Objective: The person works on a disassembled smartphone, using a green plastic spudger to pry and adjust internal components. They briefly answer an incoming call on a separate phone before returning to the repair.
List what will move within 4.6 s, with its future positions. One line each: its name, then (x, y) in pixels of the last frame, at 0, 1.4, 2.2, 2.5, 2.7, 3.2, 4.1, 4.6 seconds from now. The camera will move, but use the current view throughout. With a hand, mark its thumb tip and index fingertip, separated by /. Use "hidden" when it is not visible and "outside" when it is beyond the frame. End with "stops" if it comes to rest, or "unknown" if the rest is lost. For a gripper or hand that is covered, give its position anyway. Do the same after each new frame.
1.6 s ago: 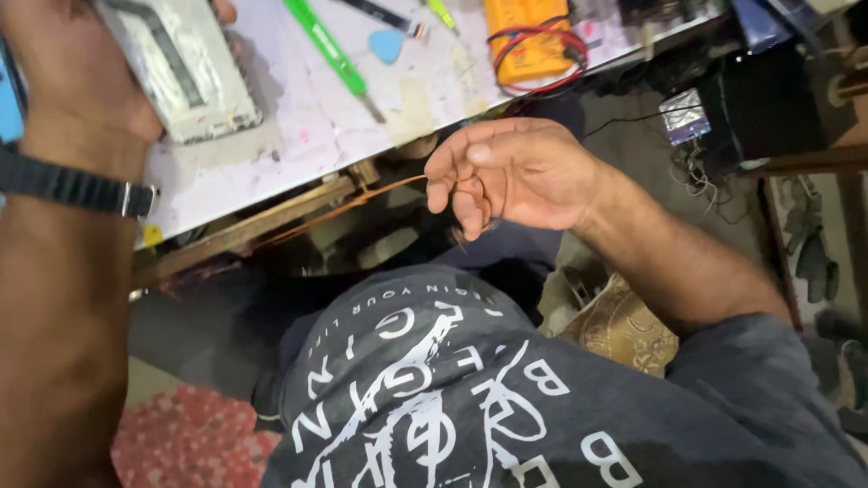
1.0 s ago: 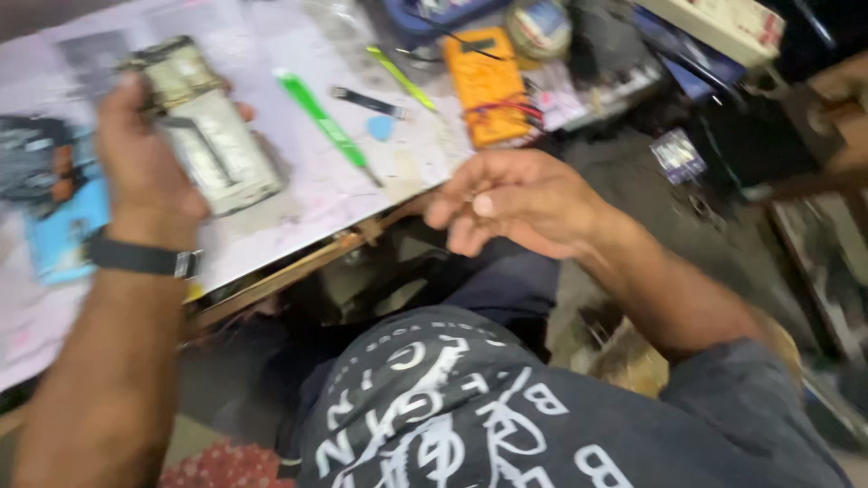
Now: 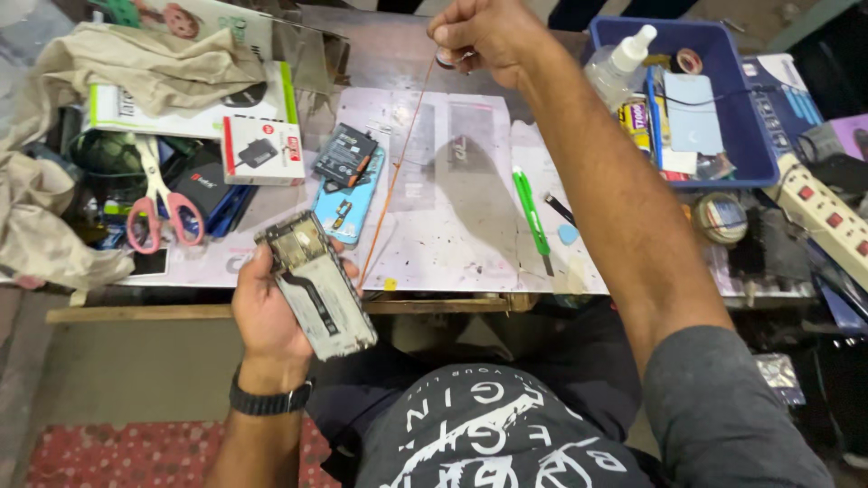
disassembled smartphone chassis: (316, 285) (445, 265) (442, 266) (446, 275) (454, 278) (461, 278) (471, 293) (468, 295)
orange string with key: (393, 183) (374, 208) (384, 230) stops
green plastic pry knife: (530, 214) (530, 214) (530, 214) (530, 214) (520, 227) (570, 201) (528, 206) (524, 217)
left hand: (255, 246)/(315, 231) (412, 220)/(456, 223) (410, 228)/(453, 227) (414, 241)/(458, 236) (426, 242)/(468, 240) (458, 271)/(472, 244) (461, 290)/(483, 267) (451, 282)/(479, 269)
right hand: (435, 39)/(434, 38) (395, 113)/(393, 108) (457, 135)/(450, 111) (514, 260)/(516, 225) (525, 267)/(526, 226) (541, 267)/(547, 257) (506, 289)/(509, 270) (503, 298)/(504, 281)

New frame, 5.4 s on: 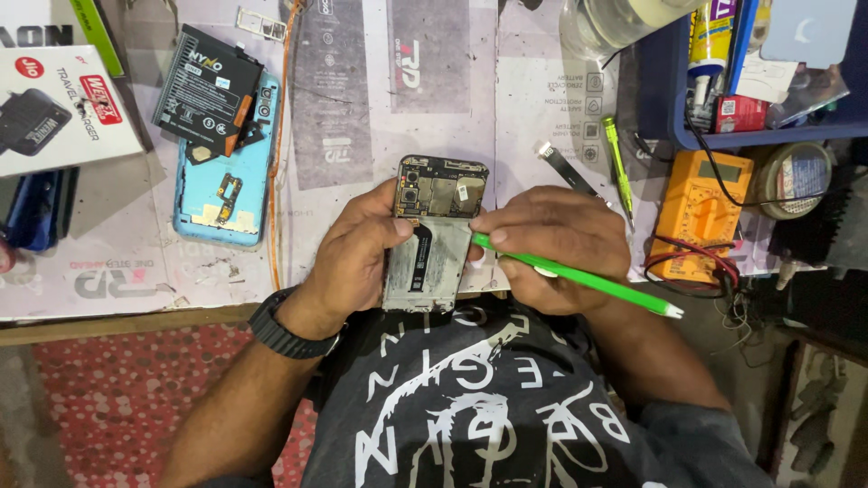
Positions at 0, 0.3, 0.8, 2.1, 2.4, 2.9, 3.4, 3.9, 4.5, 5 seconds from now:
green plastic pry knife: (570, 272) (598, 259) (599, 270) (626, 261) (632, 261) (618, 267) (567, 317) (564, 312) (542, 323) (549, 330)
left hand: (406, 228)/(456, 192) (402, 234)/(457, 198) (398, 239)/(458, 200) (393, 238)/(459, 199) (392, 238)/(457, 197) (390, 238)/(453, 191) (389, 230)/(442, 188) stops
right hand: (504, 248)/(505, 234) (520, 241)/(530, 220) (528, 247)/(528, 222) (567, 240)/(567, 203) (564, 236)/(560, 207) (543, 235)/(539, 210) (487, 256)/(499, 252) (487, 251)/(500, 250) (475, 263)/(480, 262) (473, 257)/(474, 254)

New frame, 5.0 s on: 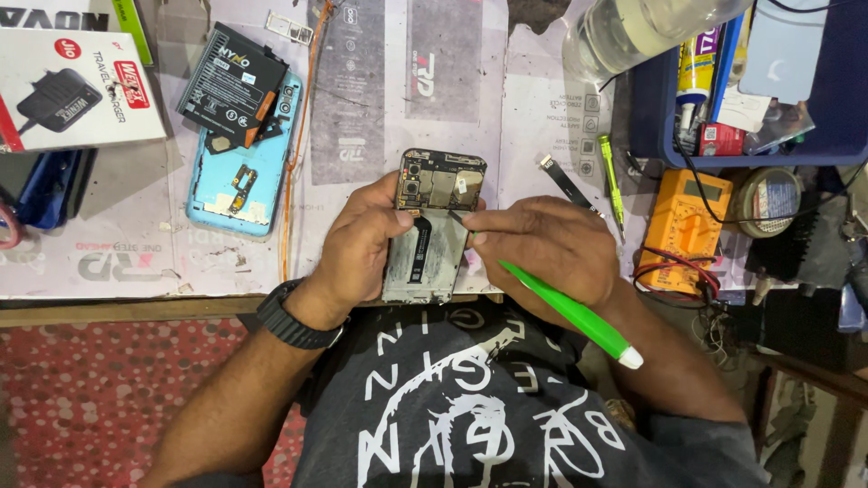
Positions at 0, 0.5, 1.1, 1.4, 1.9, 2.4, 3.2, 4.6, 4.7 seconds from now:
disassembled smartphone chassis: (433, 226) (432, 226) (432, 227) (433, 228) (431, 226) (432, 228) (432, 225) (445, 240) (445, 240)
green plastic pry knife: (556, 298) (535, 321) (564, 285) (565, 286) (533, 320) (561, 289) (542, 318) (598, 154) (602, 153)
left hand: (405, 217)/(453, 184) (404, 213)/(448, 181) (406, 216)/(451, 191) (408, 214)/(452, 188) (402, 205)/(442, 169) (404, 207)/(448, 177) (407, 209)/(448, 178) (435, 239)/(475, 200) (434, 238)/(474, 199)
right hand: (481, 244)/(484, 237) (475, 257)/(475, 251) (484, 245)/(494, 236) (484, 242)/(492, 230) (477, 256)/(482, 255) (483, 246)/(493, 242) (486, 255)/(485, 248) (511, 205)/(501, 182) (511, 205)/(500, 182)

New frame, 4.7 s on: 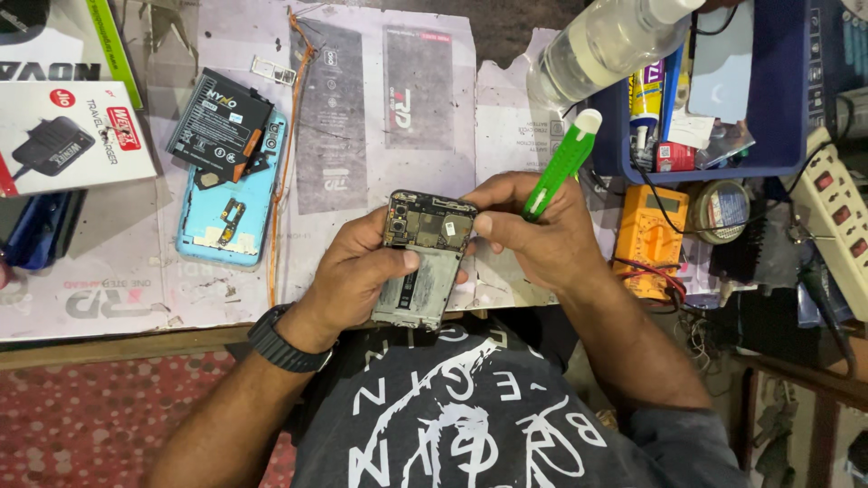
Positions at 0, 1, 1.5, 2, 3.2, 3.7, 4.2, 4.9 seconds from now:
disassembled smartphone chassis: (423, 260) (424, 259) (419, 251) (411, 234) (400, 244) (328, 240) outside (348, 271)
green plastic pry knife: (557, 174) (558, 178) (606, 201) (462, 140) stops
yellow-green precision screwdriver: hidden hidden hidden (609, 190) (561, 199) (557, 169) (415, 227) (477, 176)
left hand: (412, 259)/(447, 221) (414, 260)/(448, 224) (412, 244)/(436, 214) (409, 227)/(426, 188) (390, 235)/(409, 195) (303, 232)/(320, 162) outside (332, 262)/(353, 207)
right hand: (481, 225)/(470, 205) (479, 223)/(473, 207) (515, 195)/(507, 178) (573, 206)/(590, 188) (519, 207)/(525, 195) (585, 152)/(609, 116) (447, 209)/(435, 197) (493, 151)/(480, 148)

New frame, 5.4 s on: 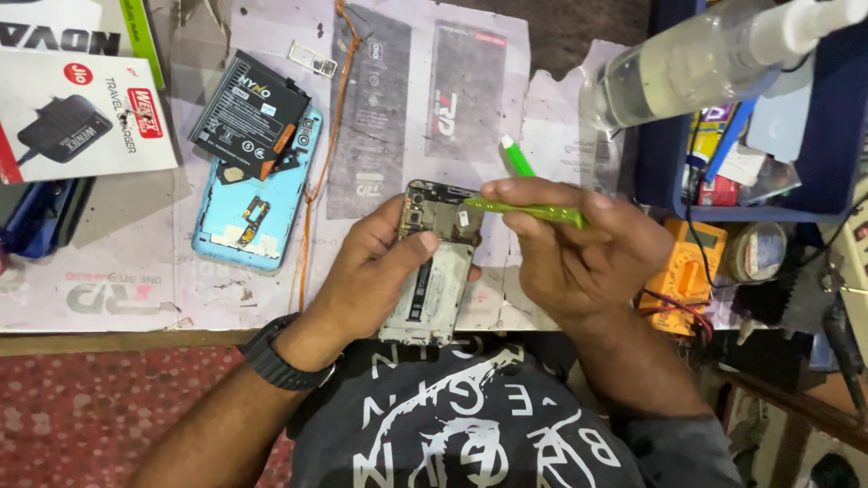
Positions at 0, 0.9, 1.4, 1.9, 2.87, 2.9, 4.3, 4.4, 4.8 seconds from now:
yellow-green precision screwdriver: (526, 210) (508, 215) (476, 225) (473, 215) (485, 211) stops
right hand: (520, 211)/(591, 181) (497, 221)/(562, 190) (459, 257)/(503, 229) (481, 242)/(506, 221) (501, 219)/(514, 213) (498, 224)/(514, 215) (497, 222)/(516, 207) (482, 238)/(511, 214) (484, 231)/(512, 209)

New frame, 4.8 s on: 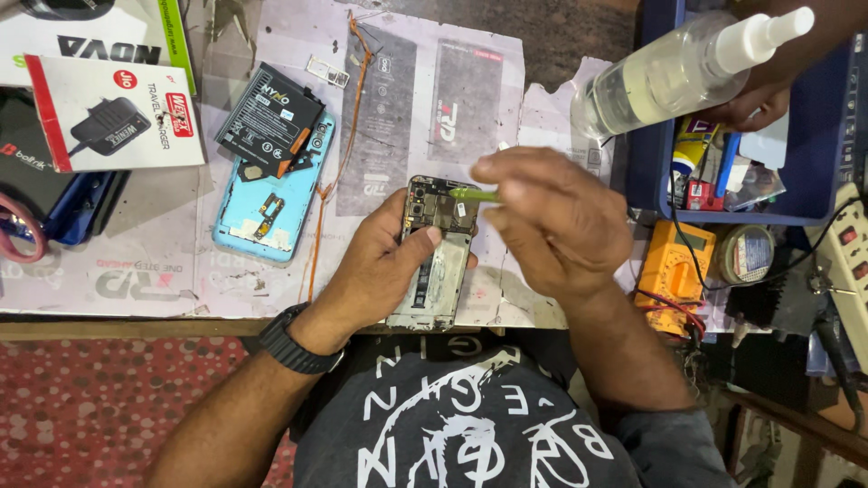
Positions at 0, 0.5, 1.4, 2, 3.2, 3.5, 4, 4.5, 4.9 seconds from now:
disassembled smartphone chassis: (434, 252) (431, 253) (432, 251) (431, 252) (424, 212) (404, 228) (351, 218) (24, 341) (21, 367)
yellow-green precision screwdriver: (480, 195) (477, 208) (490, 196) (495, 196) (506, 218) (511, 219) (494, 234) (395, 210) (455, 170)
left hand: (436, 230)/(449, 206) (436, 232)/(448, 206) (436, 229)/(449, 206) (434, 231)/(448, 208) (419, 233)/(416, 214) (422, 231)/(425, 194) (350, 209)/(351, 184) outside/(18, 289) (2, 369)/outside
right hand: (479, 216)/(502, 191) (474, 220)/(493, 203) (507, 203)/(533, 181) (513, 202)/(544, 180) (510, 206)/(510, 167) (515, 204)/(517, 163) (477, 246)/(483, 232) (402, 223)/(409, 217) (449, 200)/(456, 204)

